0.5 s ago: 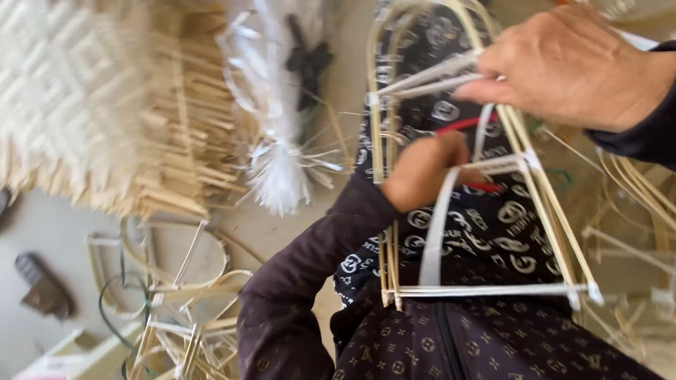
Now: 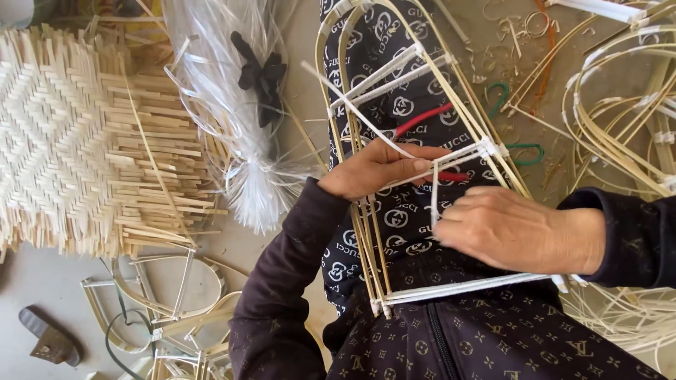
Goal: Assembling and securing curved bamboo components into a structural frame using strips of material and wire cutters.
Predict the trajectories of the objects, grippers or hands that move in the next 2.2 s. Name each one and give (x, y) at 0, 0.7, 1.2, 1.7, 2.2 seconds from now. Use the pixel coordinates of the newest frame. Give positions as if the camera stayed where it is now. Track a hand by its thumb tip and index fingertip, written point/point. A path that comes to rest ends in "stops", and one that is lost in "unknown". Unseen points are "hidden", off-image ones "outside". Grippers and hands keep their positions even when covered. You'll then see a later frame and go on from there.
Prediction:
curved bamboo frame: (428, 164) (414, 161) (410, 155) (407, 158) (401, 155)
white binding strip: (433, 169) (393, 174) (378, 159) (371, 168) (389, 176)
left hand: (425, 173)/(446, 153) (408, 148)/(416, 162) (391, 147)/(404, 157) (395, 150)/(399, 159) (379, 145)/(393, 145)
right hand: (460, 236)/(463, 234) (519, 206)/(498, 187) (416, 161)/(414, 150) (410, 190)/(418, 173) (424, 173)/(422, 181)

